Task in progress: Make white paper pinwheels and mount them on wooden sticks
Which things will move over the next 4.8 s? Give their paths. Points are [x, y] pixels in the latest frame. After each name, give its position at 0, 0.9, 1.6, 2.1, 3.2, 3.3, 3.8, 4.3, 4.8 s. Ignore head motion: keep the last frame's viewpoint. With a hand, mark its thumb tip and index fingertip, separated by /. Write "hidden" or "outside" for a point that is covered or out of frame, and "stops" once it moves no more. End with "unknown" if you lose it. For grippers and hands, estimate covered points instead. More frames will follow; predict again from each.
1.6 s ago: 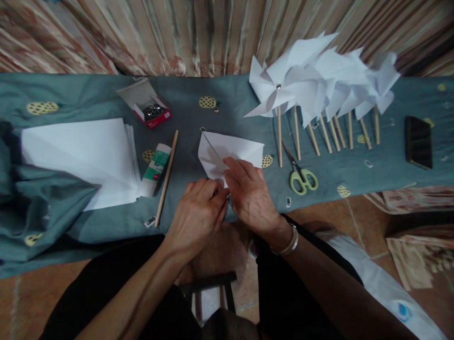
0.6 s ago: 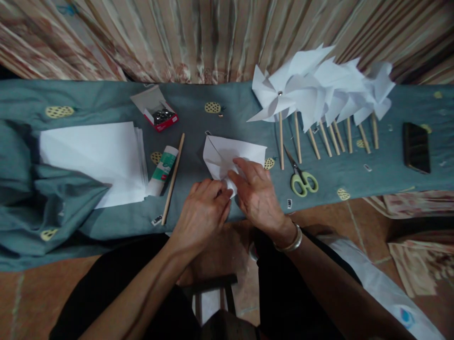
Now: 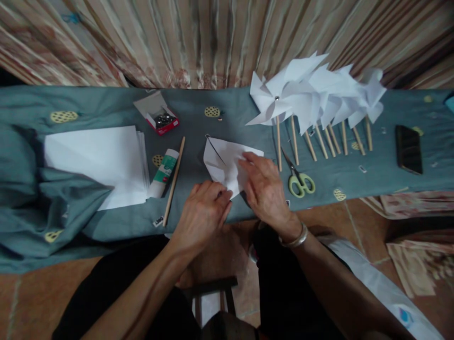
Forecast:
white folded paper pinwheel: [229, 170] [232, 177] [233, 178] [233, 178] [235, 177] [234, 177] [233, 177] stops
left hand: [228, 202]/[231, 196] [211, 187]/[219, 182] [239, 205]/[239, 201] [236, 204]/[237, 201] [232, 209]/[234, 205] [231, 209]/[233, 205] [233, 209]/[239, 199] stops
right hand: [247, 177]/[237, 162] [263, 172]/[260, 163] [262, 178]/[258, 167] [261, 177]/[259, 167] [259, 192]/[257, 191] [257, 189]/[256, 188] [245, 182]/[241, 183] [240, 180]/[237, 182] [239, 179]/[234, 182]

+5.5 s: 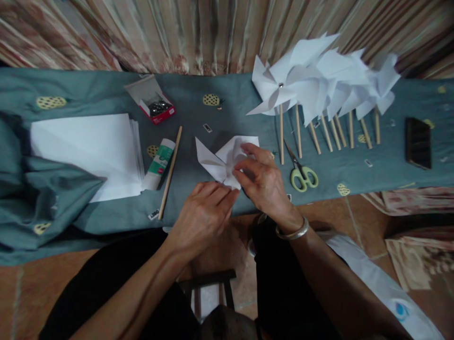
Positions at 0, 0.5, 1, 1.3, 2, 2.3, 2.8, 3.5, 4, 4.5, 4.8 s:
left hand: [232, 203]/[238, 195] [232, 203]/[238, 196] [232, 203]/[237, 196] [231, 204]/[236, 198] [213, 186]/[219, 176] [198, 168]/[205, 159] [210, 168]/[218, 160] [235, 192]/[239, 174] [237, 205]/[250, 196] [229, 203]/[240, 198] [227, 202]/[239, 197]
right hand: [237, 171]/[230, 172] [237, 171]/[230, 171] [237, 173]/[224, 170] [237, 184]/[220, 168] [239, 185]/[221, 169] [239, 187]/[221, 168] [239, 188]/[224, 171] [265, 164]/[256, 137] [255, 153]/[247, 135] [265, 152]/[260, 135] [266, 154]/[264, 135]

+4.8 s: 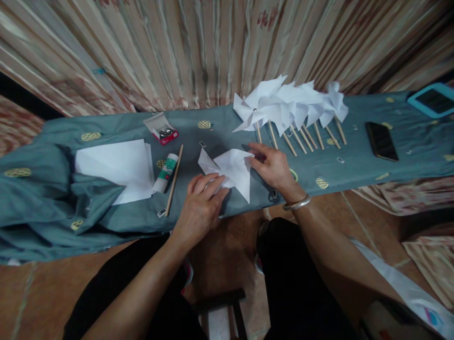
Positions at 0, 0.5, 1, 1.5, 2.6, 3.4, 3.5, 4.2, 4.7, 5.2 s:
left hand: [221, 198]/[230, 193] [218, 195]/[228, 187] [215, 191]/[225, 185] [213, 189]/[223, 177] [235, 202]/[237, 198] [220, 203]/[225, 194] [222, 202]/[226, 193] [234, 197]/[236, 193] [232, 196]/[234, 193] [231, 195]/[234, 192]
right hand: [249, 159]/[247, 145] [251, 156]/[252, 146] [251, 157]/[251, 146] [254, 162]/[252, 151] [249, 171]/[252, 169] [238, 193]/[242, 177] [243, 193]/[243, 181] [248, 203]/[242, 201] [251, 189]/[244, 179] [242, 179]/[240, 178]

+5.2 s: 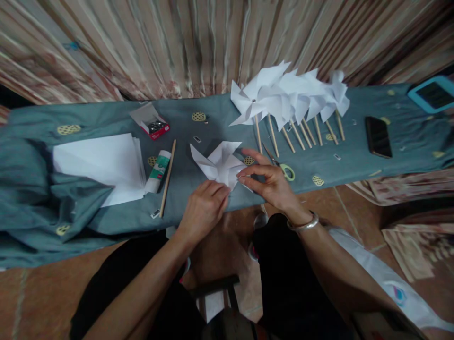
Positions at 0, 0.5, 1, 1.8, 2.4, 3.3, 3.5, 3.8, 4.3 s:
left hand: [228, 195]/[231, 191] [227, 200]/[234, 192] [224, 198]/[230, 189] [223, 196]/[228, 188] [224, 196]/[228, 187] [224, 195]/[227, 187] [223, 195]/[227, 188] [223, 193]/[225, 187] [199, 180]/[203, 175]
right hand: [239, 180]/[237, 178] [230, 173]/[229, 174] [226, 172]/[225, 174] [224, 172]/[221, 173] [224, 172]/[219, 172] [227, 185]/[214, 172] stops

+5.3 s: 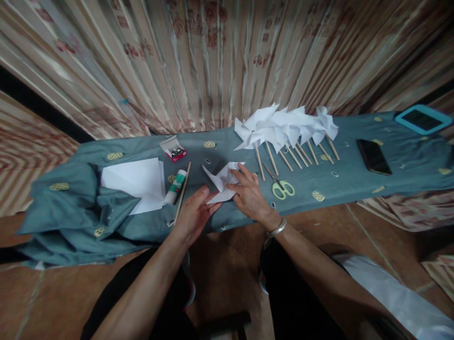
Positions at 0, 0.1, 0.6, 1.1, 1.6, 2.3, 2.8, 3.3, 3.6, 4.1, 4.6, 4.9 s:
left hand: [211, 189]/[211, 188] [212, 187]/[214, 187] [215, 183]/[219, 181] [210, 189]/[206, 182] [224, 196]/[230, 182] [225, 195]/[231, 186] [227, 195]/[231, 191] [226, 194]/[232, 190] [226, 194]/[233, 190] [226, 194]/[231, 192] stops

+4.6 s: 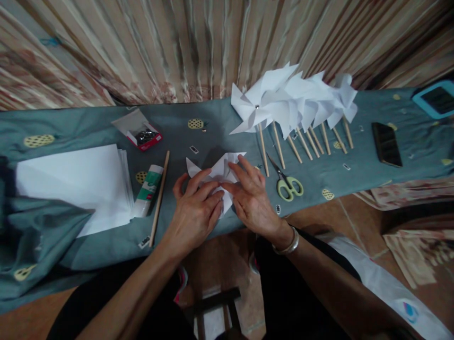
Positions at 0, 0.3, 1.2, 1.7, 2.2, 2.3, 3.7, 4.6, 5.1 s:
left hand: [220, 200]/[227, 197] [220, 200]/[225, 197] [221, 200]/[227, 201] [221, 200]/[227, 201] [220, 200]/[228, 200] [220, 199]/[227, 200] [221, 199]/[227, 200] [197, 189]/[184, 160] [203, 190]/[196, 173]

